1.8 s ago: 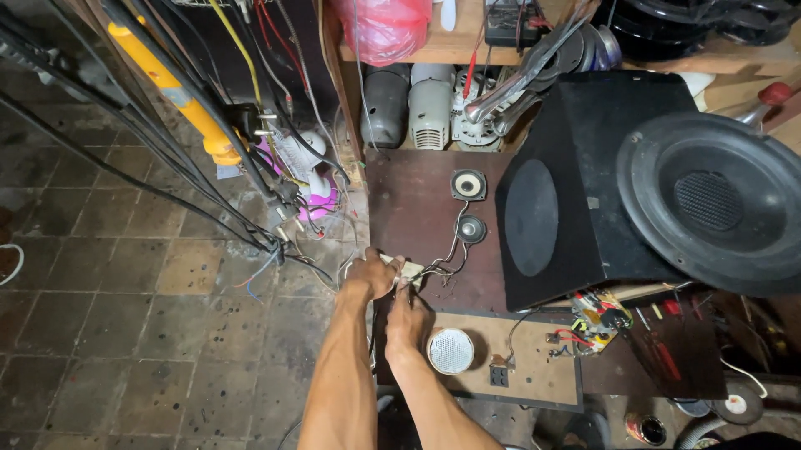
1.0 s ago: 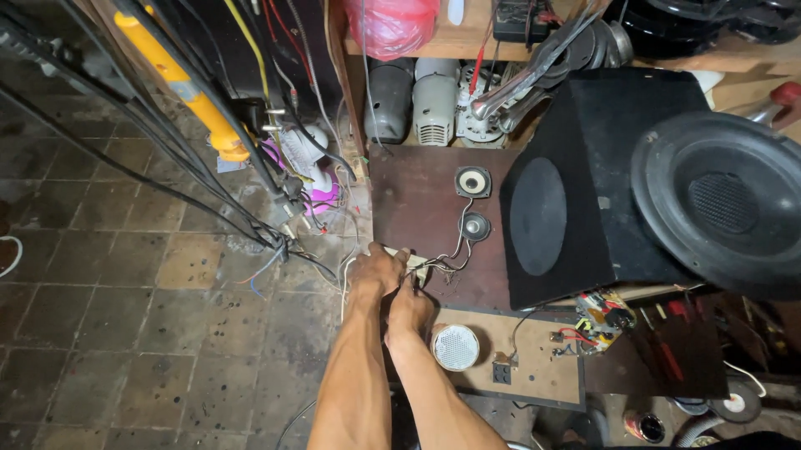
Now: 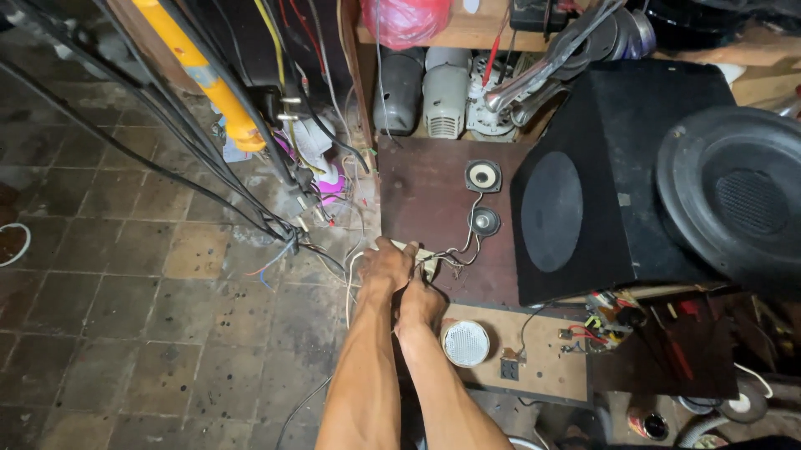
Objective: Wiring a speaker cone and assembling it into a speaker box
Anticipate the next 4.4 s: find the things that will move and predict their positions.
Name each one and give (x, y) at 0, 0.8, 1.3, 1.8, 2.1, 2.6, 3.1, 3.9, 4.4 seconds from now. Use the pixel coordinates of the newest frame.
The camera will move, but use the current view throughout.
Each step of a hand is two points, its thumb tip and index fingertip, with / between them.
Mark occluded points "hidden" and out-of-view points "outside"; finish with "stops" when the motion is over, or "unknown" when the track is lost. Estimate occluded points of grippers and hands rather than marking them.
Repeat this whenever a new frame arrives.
black power plug with cord: (419, 271) (427, 287) (431, 335) (434, 384) (436, 408) (531, 377) (538, 322) (524, 363) (524, 363)
left hand: (413, 244)/(385, 250) (445, 266)/(389, 250) (450, 253)/(385, 244) (450, 266)/(378, 248) (405, 274)/(359, 263) outside (442, 324)/(426, 302) (420, 382)/(411, 371) outside
right hand: (417, 271)/(406, 289) (418, 293)/(411, 297) (405, 333)/(403, 335) unknown

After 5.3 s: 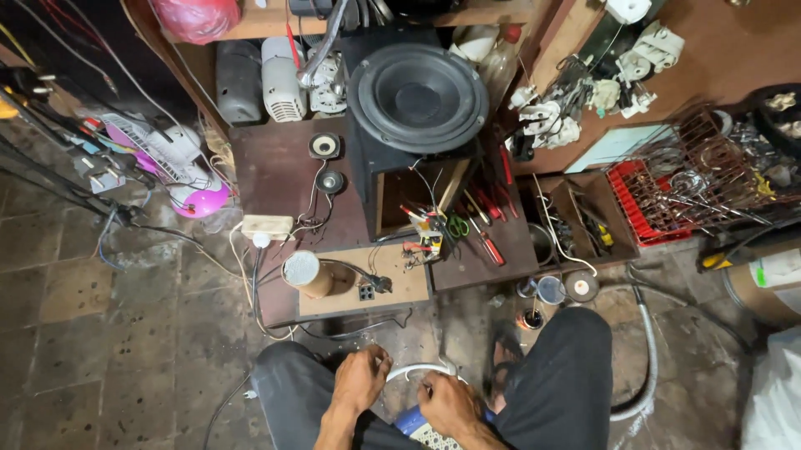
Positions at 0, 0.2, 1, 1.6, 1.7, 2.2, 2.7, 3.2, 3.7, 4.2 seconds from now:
black speaker lead wire: (428, 185) (428, 185) (428, 185) (428, 185) (428, 185) (428, 185) (428, 185) (428, 200) (426, 207) (422, 208)
left hand: (386, 364)/(384, 367) (389, 365)/(385, 369) (408, 374)/(399, 389) (406, 412)/(394, 404) (404, 415)/(393, 407) (403, 405)/(395, 400) (413, 292)/(409, 294) (425, 247)/(431, 250) (423, 233)/(438, 248) (425, 226)/(451, 233)
right hand: (422, 390)/(425, 386) (422, 393)/(426, 385) (420, 386)/(432, 393) (429, 385)/(433, 390) (428, 383)/(438, 393) (452, 296)/(448, 303) (458, 233)/(443, 245) (454, 234)/(443, 247) stops

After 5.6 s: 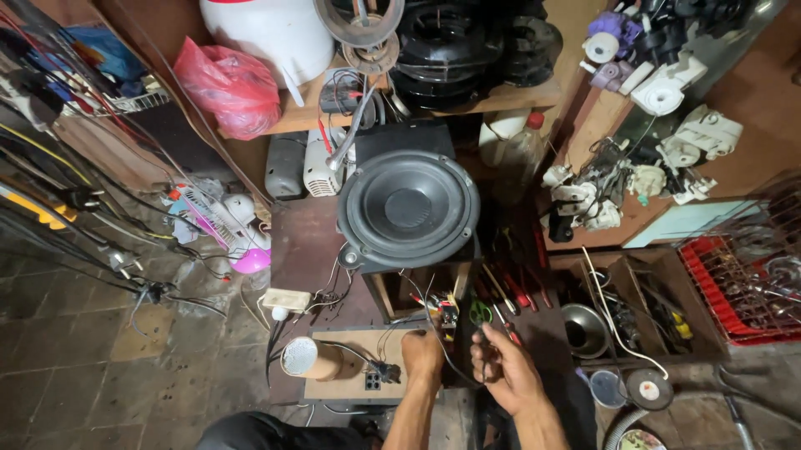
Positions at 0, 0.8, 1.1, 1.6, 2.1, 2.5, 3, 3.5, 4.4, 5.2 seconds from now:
large black speaker cone: (408, 207) (408, 209) (412, 208) (408, 161) (401, 128) stops
black speaker lead wire: (447, 354) (466, 339) (457, 326) (480, 280) (451, 230) (439, 217) stops
left hand: (434, 321)/(438, 341) (331, 213)/(354, 220) (344, 199)/(362, 212) (338, 157)/(356, 167) (336, 128)/(351, 133) (304, 182)/(311, 185) outside/(290, 447) (365, 443)/(372, 438) outside/(375, 449) outside
right hand: (488, 328)/(478, 340) (582, 238)/(561, 245) (544, 199)/(527, 216) (495, 127)/(483, 146) (496, 116)/(486, 132) (507, 205)/(490, 225) (501, 390)/(493, 378) (492, 403)/(488, 396) (476, 438)/(473, 438) (473, 432)/(474, 431)

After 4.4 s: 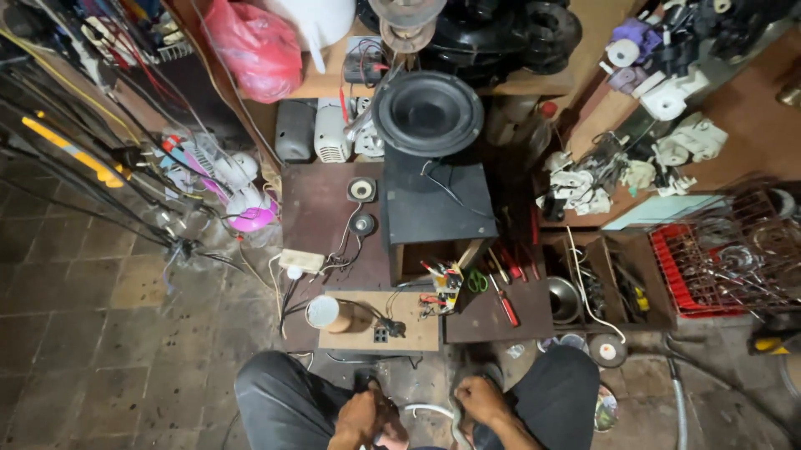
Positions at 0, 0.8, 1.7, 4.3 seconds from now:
red-handled screwdriver: (508, 310) (508, 310) (508, 310) (488, 310)
left hand: (382, 406)/(374, 398) (379, 419)/(373, 411) (381, 422)/(384, 428) (350, 423)/(348, 420)
right hand: (461, 391)/(459, 391) (460, 386)/(460, 385) (458, 388)/(456, 387) (493, 313)/(492, 308)

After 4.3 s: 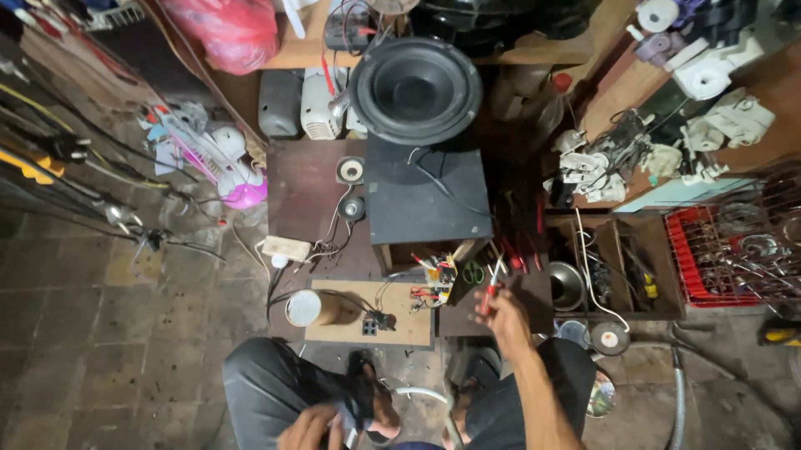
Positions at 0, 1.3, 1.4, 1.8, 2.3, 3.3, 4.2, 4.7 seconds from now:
wooden speaker panel with port tube: (372, 312) (372, 312) (372, 312) (372, 312) (378, 315) (376, 335) (374, 331) (375, 328)
left hand: (338, 419)/(336, 416) (387, 368)/(394, 360) (377, 355)/(379, 352) (371, 348)/(374, 348) (383, 349)/(386, 348) (387, 370)/(392, 362) (383, 362)/(390, 358) (384, 361)/(387, 359)
right hand: (494, 301)/(492, 297) (433, 282)/(454, 293) (433, 284)/(452, 294) (433, 285)/(450, 288) (445, 288)/(456, 280) (451, 287)/(463, 281) (440, 283)/(456, 279) (439, 283)/(457, 280)

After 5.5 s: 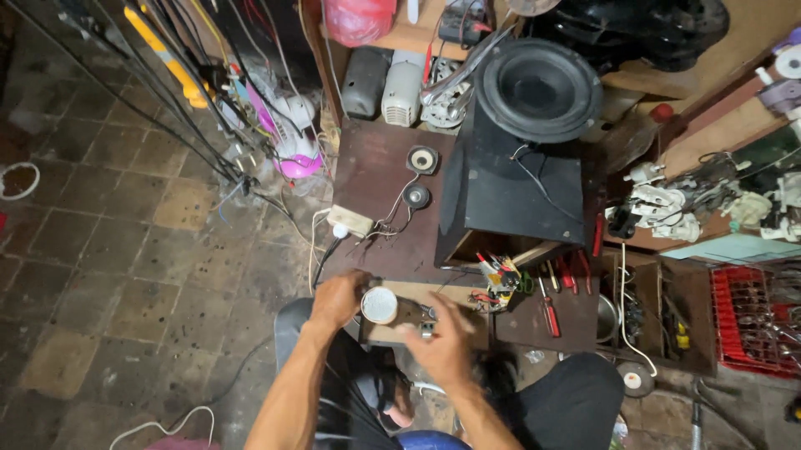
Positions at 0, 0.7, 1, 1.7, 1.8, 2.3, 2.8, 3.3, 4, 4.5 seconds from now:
black power plug with cord: (429, 312) (399, 255) (367, 285) (290, 300) hidden hidden hidden hidden hidden hidden
small slim hand tool: (427, 333) (395, 328) (395, 326) (397, 336) (417, 349) (485, 373) (479, 375) (483, 356) (489, 362) (490, 366)
left hand: (363, 293)/(369, 279) (341, 294)/(345, 285) (297, 305)/(303, 295) (257, 357)/(257, 355) (266, 364)/(268, 365) (291, 374)/(288, 381) (352, 276)/(355, 271) (367, 285)/(361, 287) (404, 273)/(412, 272) (408, 262)/(408, 260)
right hand: (403, 327)/(427, 291) (377, 332)/(389, 293) (378, 327)/(392, 290) (381, 337)/(401, 295) (399, 342)/(416, 310) (478, 379)/(486, 366) (469, 377)/(474, 375) (466, 357)/(460, 359) (474, 360)/(470, 361) (476, 364)/(473, 364)

